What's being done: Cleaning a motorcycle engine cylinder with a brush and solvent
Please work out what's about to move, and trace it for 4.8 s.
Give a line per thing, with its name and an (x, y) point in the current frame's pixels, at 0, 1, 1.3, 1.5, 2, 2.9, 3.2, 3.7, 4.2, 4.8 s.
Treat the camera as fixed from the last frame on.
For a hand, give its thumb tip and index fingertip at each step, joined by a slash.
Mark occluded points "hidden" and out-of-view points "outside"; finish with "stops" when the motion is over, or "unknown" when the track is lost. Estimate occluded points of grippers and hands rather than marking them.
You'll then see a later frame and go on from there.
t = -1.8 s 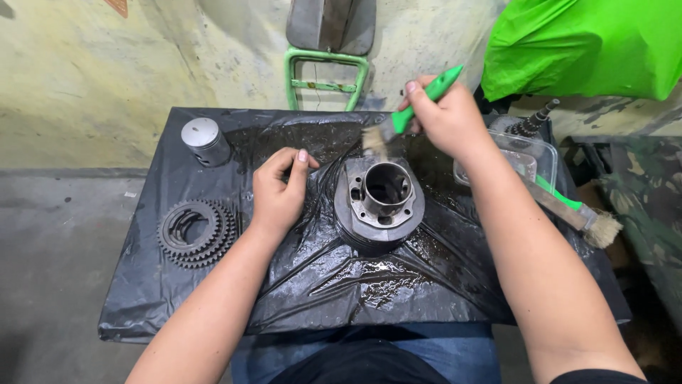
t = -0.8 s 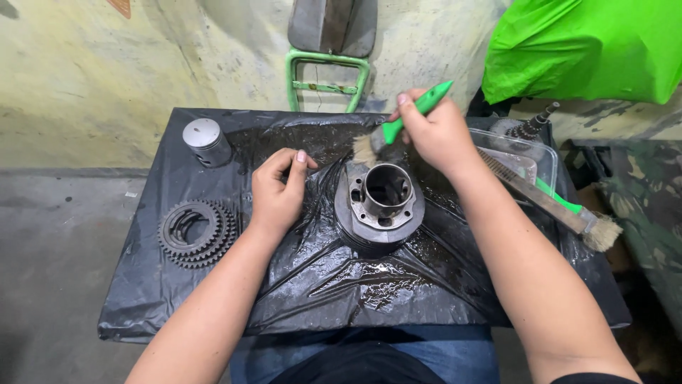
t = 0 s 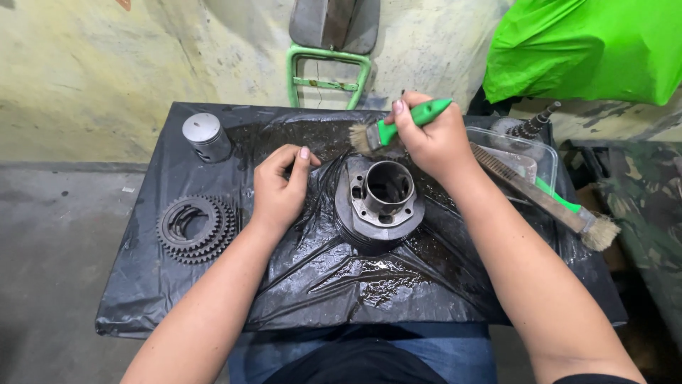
green-handled paintbrush: (397, 127) (399, 134) (446, 130) (461, 136) (461, 154) (471, 160) (449, 160) stops
right hand: (399, 101)/(391, 123) (398, 109)/(387, 132) (449, 97)/(436, 119) (468, 107)/(450, 131) (472, 135)/(452, 148) (490, 135)/(466, 152) (462, 143)/(443, 153) (471, 141)/(451, 155) (464, 143)/(440, 154) (472, 145)/(447, 157)

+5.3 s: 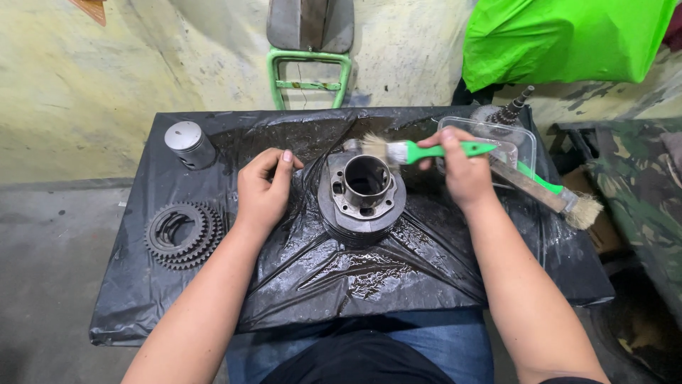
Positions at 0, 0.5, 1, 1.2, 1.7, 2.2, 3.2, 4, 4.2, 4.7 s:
green-handled paintbrush: (426, 151) (414, 152) (411, 154) (443, 152) (440, 153) (439, 153) (433, 154) (460, 161) (447, 177) (443, 151)
right hand: (444, 130)/(423, 146) (431, 137)/(410, 147) (430, 140)/(407, 146) (473, 124)/(440, 143) (468, 126)/(435, 143) (465, 125)/(435, 143) (460, 129)/(434, 147) (482, 119)/(453, 155) (463, 131)/(443, 171) (467, 127)/(443, 145)

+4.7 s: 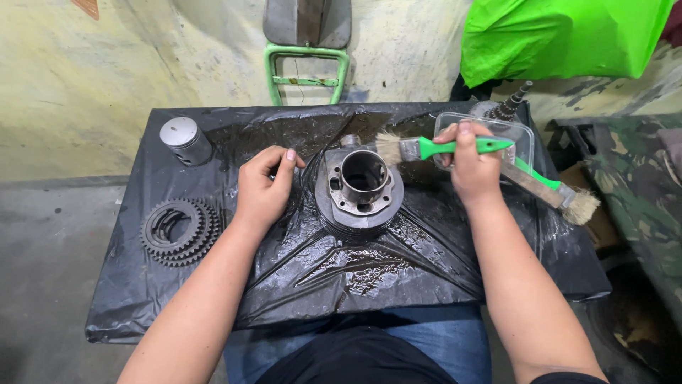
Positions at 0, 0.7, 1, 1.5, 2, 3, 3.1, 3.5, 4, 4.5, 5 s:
green-handled paintbrush: (440, 147) (452, 156) (451, 162) (441, 142) (447, 163) (411, 191) (417, 186) (435, 170) (430, 145) (417, 149) (444, 153)
right hand: (464, 122)/(440, 141) (477, 116)/(447, 150) (481, 117)/(449, 155) (474, 118)/(439, 135) (471, 123)/(445, 158) (421, 162)/(409, 185) (426, 155)/(416, 178) (448, 135)/(434, 162) (447, 127)/(434, 142) (437, 128)/(411, 140) (482, 116)/(438, 144)

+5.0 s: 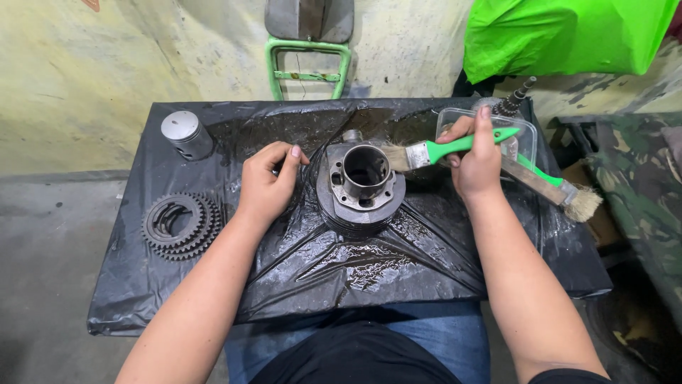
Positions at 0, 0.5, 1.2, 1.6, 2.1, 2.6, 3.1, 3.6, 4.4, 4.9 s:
green-handled paintbrush: (447, 148) (451, 164) (460, 161) (431, 184) (434, 142) (438, 150) (445, 144) (454, 148) stops
left hand: (295, 144)/(306, 162) (296, 145)/(307, 162) (295, 144)/(305, 162) (296, 145)/(305, 162) (297, 144)/(306, 162) (297, 145)/(306, 162) (298, 146)/(307, 162) (299, 145)/(307, 164) (279, 46)/(273, 58) (301, 59)/(286, 66)
right hand: (486, 111)/(441, 140) (484, 118)/(440, 157) (509, 122)/(458, 165) (444, 150)/(427, 182) (445, 124)/(425, 139) (457, 131)/(431, 149) (460, 125)/(437, 146) (470, 121)/(445, 147) stops

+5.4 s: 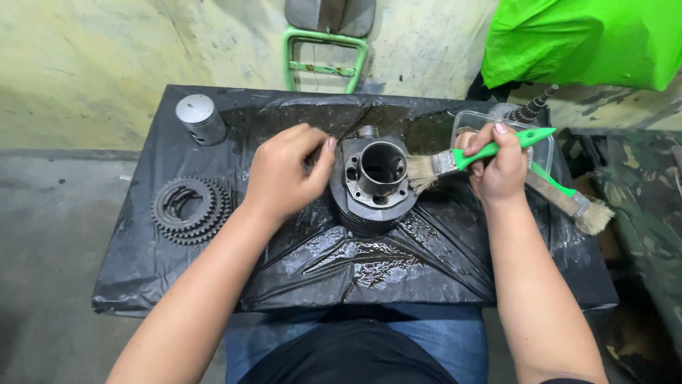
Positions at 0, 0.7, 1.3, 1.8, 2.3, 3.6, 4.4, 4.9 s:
green-handled paintbrush: (475, 155) (462, 141) (447, 142) (446, 140) (448, 142) (468, 151) (454, 145) (447, 144)
left hand: (331, 144)/(332, 152) (330, 170)/(330, 142) (333, 172)/(327, 133) (336, 179)/(332, 136) (336, 178)/(332, 137) (339, 182)/(336, 141) stops
right hand: (497, 123)/(467, 155) (483, 123)/(455, 138) (460, 127)/(436, 141) (467, 127)/(437, 137) (470, 125)/(438, 140) (497, 118)/(461, 148) (474, 123)/(443, 140) (463, 127)/(438, 140)

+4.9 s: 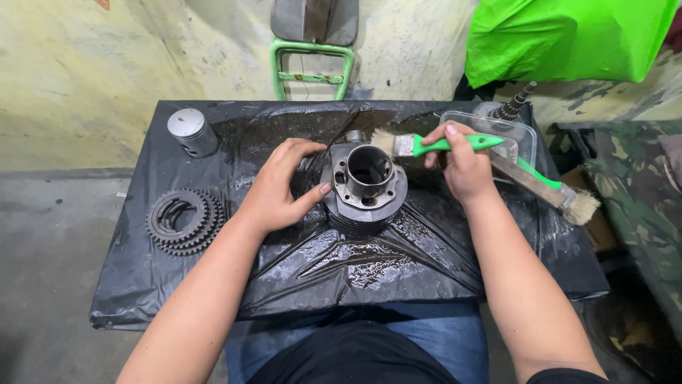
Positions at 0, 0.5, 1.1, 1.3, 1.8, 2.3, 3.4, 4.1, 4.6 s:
green-handled paintbrush: (434, 145) (434, 146) (444, 146) (447, 144) (446, 147) (449, 148) (435, 147) (451, 150) (451, 151)
right hand: (448, 127)/(425, 141) (448, 128)/(426, 142) (470, 120)/(435, 139) (474, 119)/(440, 137) (469, 122)/(437, 141) (475, 120)/(441, 144) (447, 125)/(425, 142) (471, 120)/(442, 149) (472, 121)/(444, 148)

